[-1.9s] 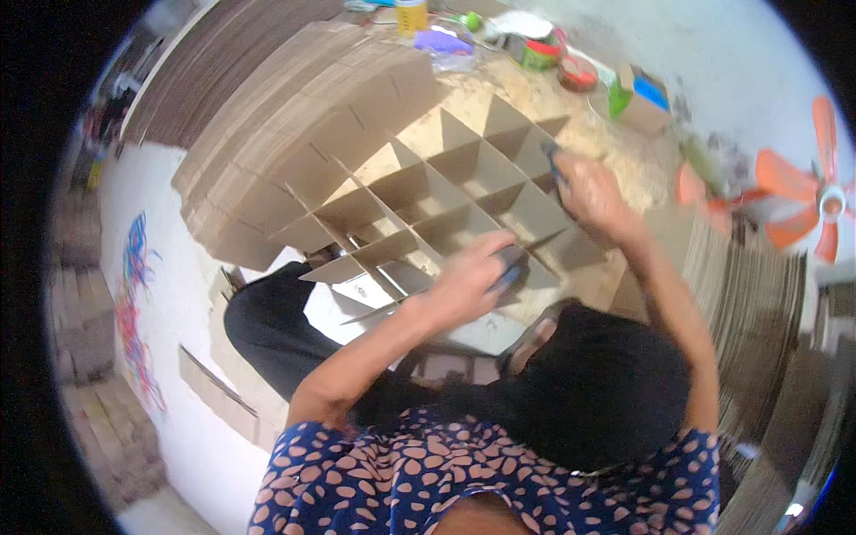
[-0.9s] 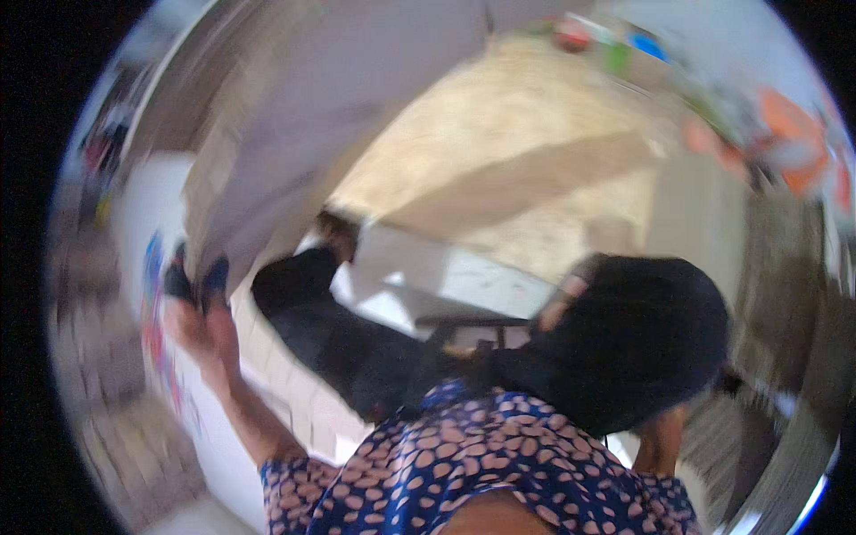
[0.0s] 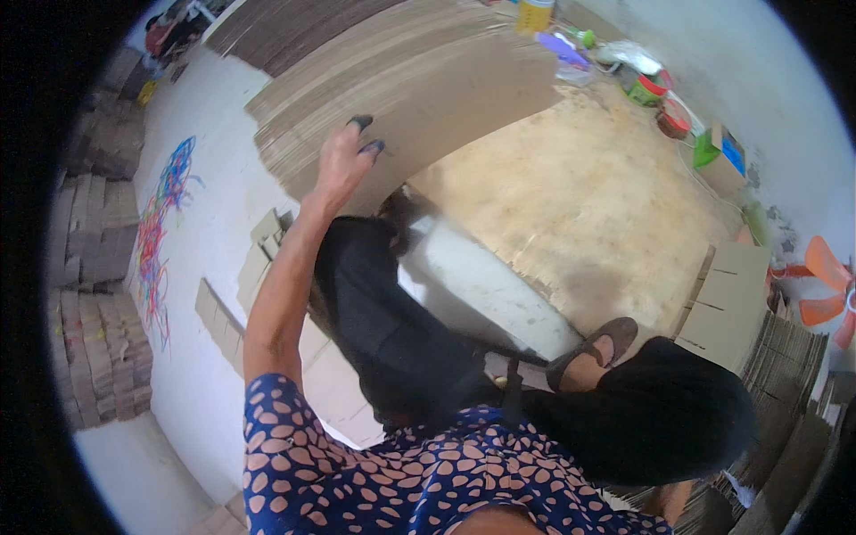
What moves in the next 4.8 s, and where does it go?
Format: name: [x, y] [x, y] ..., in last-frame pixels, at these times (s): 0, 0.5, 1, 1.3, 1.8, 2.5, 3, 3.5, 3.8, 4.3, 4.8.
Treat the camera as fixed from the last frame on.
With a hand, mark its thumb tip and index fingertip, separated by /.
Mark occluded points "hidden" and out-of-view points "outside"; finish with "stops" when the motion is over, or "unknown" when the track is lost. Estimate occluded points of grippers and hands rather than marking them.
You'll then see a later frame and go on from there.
short slotted cardboard strip: hidden [670, 144] [657, 86] [682, 103] [654, 99] [670, 96] [677, 119] [655, 123] [650, 129] [694, 146] [672, 175]
long slotted cardboard strip: [448, 127] [523, 127] [536, 143] [524, 131] [514, 94] [544, 141] [574, 188] [572, 258] stops
long slotted cardboard strip: hidden hidden hidden hidden hidden hidden [489, 107] [488, 99] [523, 134] [567, 169] [597, 190]
left hand: [378, 146]/[367, 120] [535, 115]/[529, 107] [564, 141]/[565, 135] [553, 122]/[555, 117] [511, 49]/[505, 59] [577, 141]/[578, 138] [636, 183]/[635, 176] [491, 75]/[483, 59] [533, 126]/[530, 117] [584, 167]/[583, 159] [637, 186]/[628, 180]
right hand: [717, 402]/[731, 400] [681, 231]/[688, 215] [664, 151]/[667, 118] [680, 160]/[686, 142] [654, 157]/[661, 129] [669, 163]/[676, 129] [675, 205]/[677, 192] [664, 163]/[669, 149] [653, 172]/[657, 159] [683, 201]/[686, 195] [667, 229]/[671, 220]

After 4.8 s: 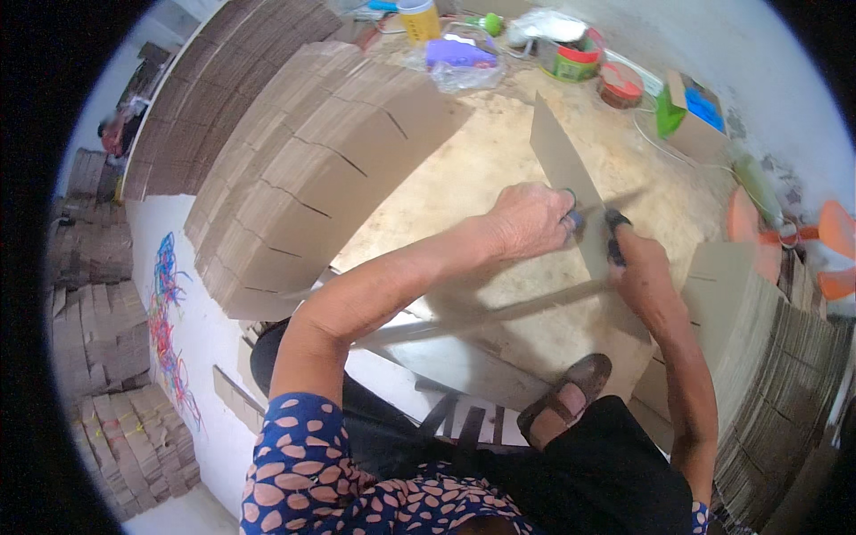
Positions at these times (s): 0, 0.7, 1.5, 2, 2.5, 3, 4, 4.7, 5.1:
short slotted cardboard strip: [583, 207] [590, 213] [594, 224] [666, 173] [659, 151] stops
long slotted cardboard strip: [495, 314] [495, 314] [495, 314] [567, 274] [577, 294] [573, 293] [530, 316] [513, 333] [510, 333]
long slotted cardboard strip: [488, 254] [459, 300] stops
long slotted cardboard strip: [341, 187] [400, 219] [482, 200] [499, 161] stops
short slotted cardboard strip: hidden hidden hidden hidden [701, 335] [730, 341] [586, 208] [509, 222] [508, 221]
left hand: [561, 212]/[550, 205] [420, 191]/[412, 184] [542, 172]/[531, 165] [423, 364]/[427, 332] [478, 353]/[472, 347] [493, 341]/[490, 327] [491, 337]/[487, 330] [491, 325]/[492, 321] [497, 333]/[498, 324]
right hand: [615, 257]/[619, 242] [612, 252]/[615, 230] [606, 246]/[604, 227] [685, 156]/[681, 146] [709, 387]/[727, 378] [747, 407]/[760, 396] [694, 272]/[694, 242] [604, 323]/[609, 303] [605, 317]/[603, 289]

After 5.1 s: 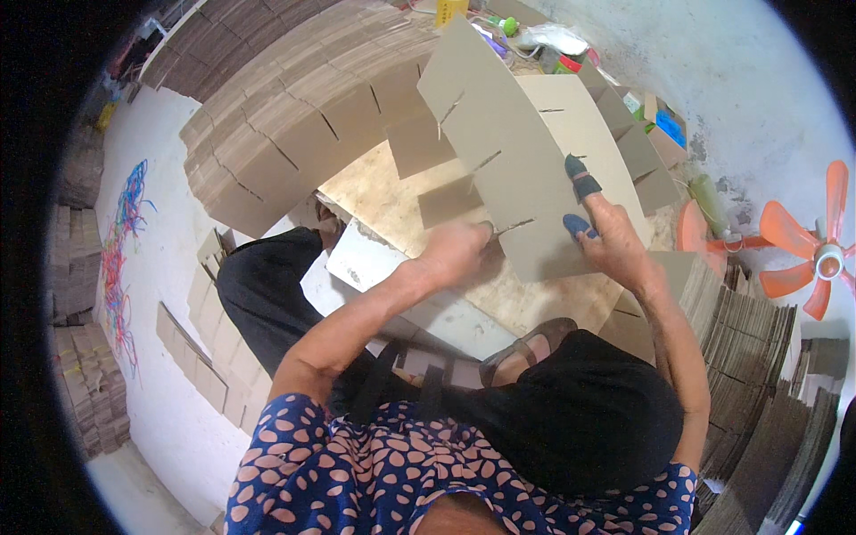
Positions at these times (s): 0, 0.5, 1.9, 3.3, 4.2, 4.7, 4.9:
long slotted cardboard strip: [421, 140] [425, 134] [440, 150] [432, 150] [441, 157] stops
short slotted cardboard strip: [506, 154] [506, 166] [474, 180] [471, 176] [475, 184] [469, 171] [477, 184]
left hand: [474, 254]/[476, 246] [416, 130]/[409, 117] [424, 149]/[420, 148] [424, 153]/[420, 143] [428, 235]/[432, 198] [438, 236]/[430, 224] [442, 229]/[445, 222]
right hand: [577, 226]/[578, 201] [572, 258]/[570, 217] [542, 256]/[541, 241] [542, 247]/[538, 233] [541, 280]/[544, 267] [507, 216]/[505, 204] [513, 203]/[507, 190]

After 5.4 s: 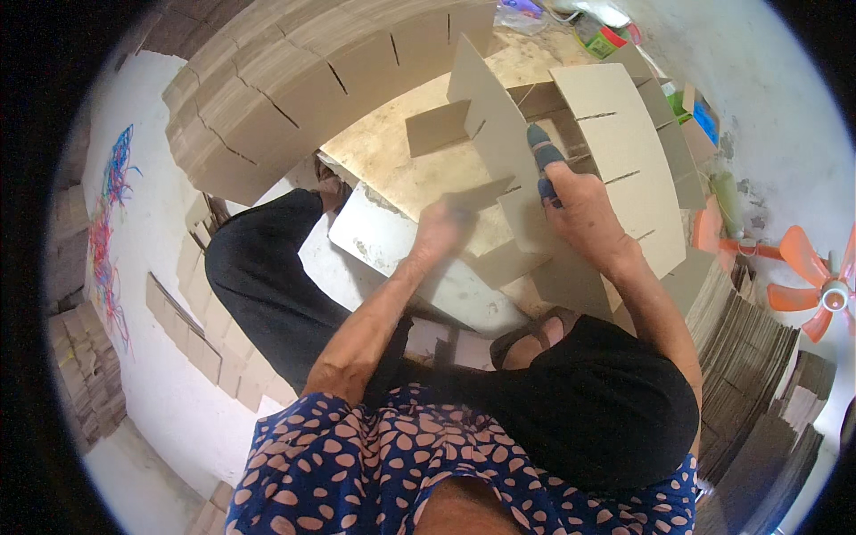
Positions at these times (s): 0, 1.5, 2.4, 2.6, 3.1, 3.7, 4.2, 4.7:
long slotted cardboard strip: [515, 262] [515, 262] [549, 258] [548, 272] [515, 291] [502, 284] [503, 294] [503, 304]
long slotted cardboard strip: [484, 195] [441, 216] stops
short slotted cardboard strip: [515, 174] [385, 231] stops
short slotted cardboard strip: [623, 167] [623, 167] [646, 184] [626, 162] [548, 180] [513, 177] [503, 198] [455, 205]
left hand: [463, 214]/[469, 205] [360, 138]/[360, 127] [462, 273]/[456, 263] [475, 283]/[464, 272] [472, 284]/[467, 273] [474, 285]/[475, 276] stops
right hand: [553, 191]/[551, 182] [624, 190]/[628, 176] [706, 216]/[694, 208] [689, 182]/[688, 173] [636, 208]/[640, 184] [605, 193]/[591, 151] [585, 214]/[567, 179] [506, 238]/[501, 228]

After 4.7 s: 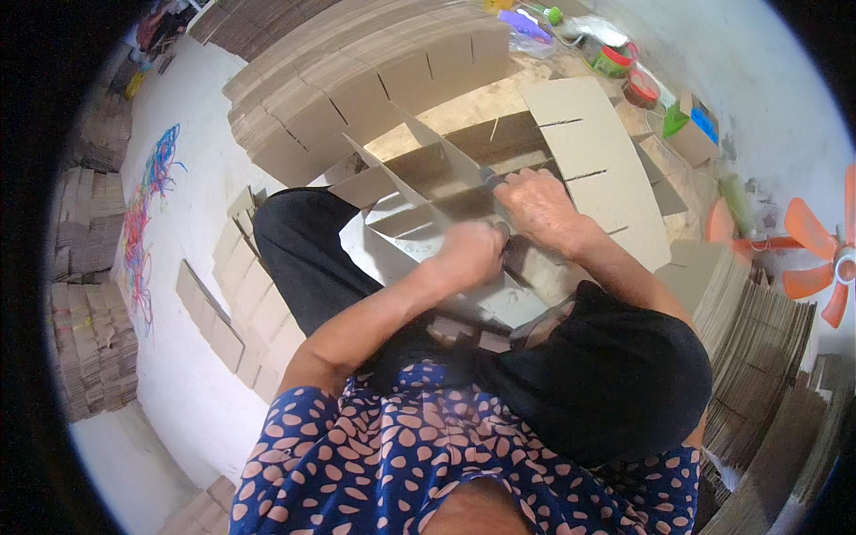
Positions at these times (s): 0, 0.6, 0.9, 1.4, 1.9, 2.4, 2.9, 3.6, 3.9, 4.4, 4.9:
long slotted cardboard strip: [514, 249] [526, 241] [539, 227] [561, 229] [544, 223] [543, 219] [541, 217] [587, 223] [583, 219] [584, 218] [532, 222]
short slotted cardboard strip: [475, 181] [458, 175] stops
short slotted cardboard strip: [599, 167] [571, 182] [614, 159] [641, 142] [567, 135] [554, 137] [510, 174] stops
short slotted cardboard strip: hidden hidden hidden hidden [618, 92] [618, 92] [615, 150] [641, 149] [623, 143] [614, 144] [559, 159]
left hand: [495, 256]/[489, 248] [516, 240]/[507, 224] [496, 240]/[495, 226] [511, 235]/[510, 228] [522, 236]/[520, 226] [526, 233]/[524, 230] [511, 236]/[507, 224] [560, 228]/[555, 224] [560, 228]/[555, 225] [563, 231]/[560, 230] [566, 233]/[567, 229]
right hand: [517, 204]/[513, 196] [626, 216]/[627, 212] [666, 190]/[659, 189] [699, 167]/[704, 157] [641, 158]/[644, 142] [622, 154]/[606, 124] [621, 167]/[626, 153] [693, 150]/[690, 129] [675, 142]/[674, 128] [660, 131]/[651, 113] [600, 194]/[597, 187]

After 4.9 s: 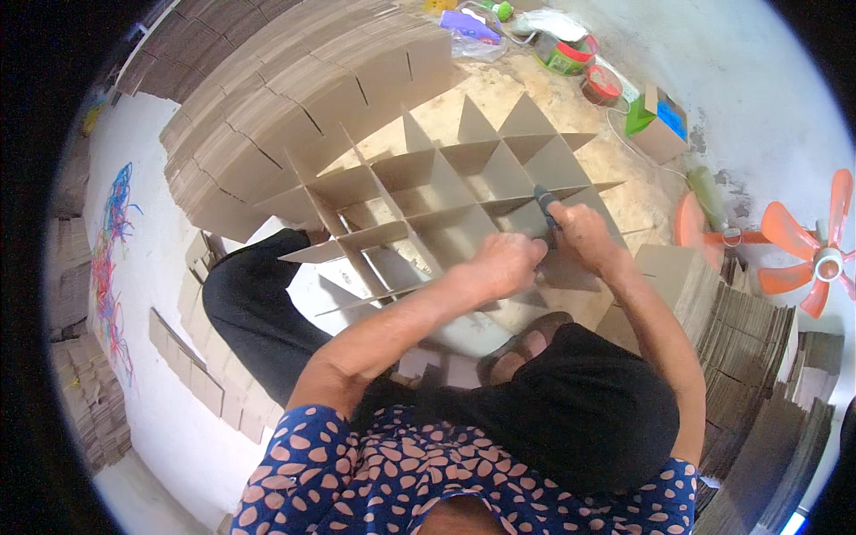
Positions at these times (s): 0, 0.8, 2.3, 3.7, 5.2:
short slotted cardboard strip: hidden [673, 283] [535, 73] [523, 50] [520, 61]
long slotted cardboard strip: [314, 134] [314, 134] [362, 109] [367, 134] [416, 160]
left hand: [527, 269]/[527, 263] [419, 251]/[428, 245] [370, 72]/[371, 55] [384, 95]/[383, 94] [464, 142]/[464, 137]
right hand: [562, 220]/[558, 212] [615, 327]/[629, 317] [570, 147]/[579, 126] [553, 120]/[574, 79] [561, 150]/[561, 113]

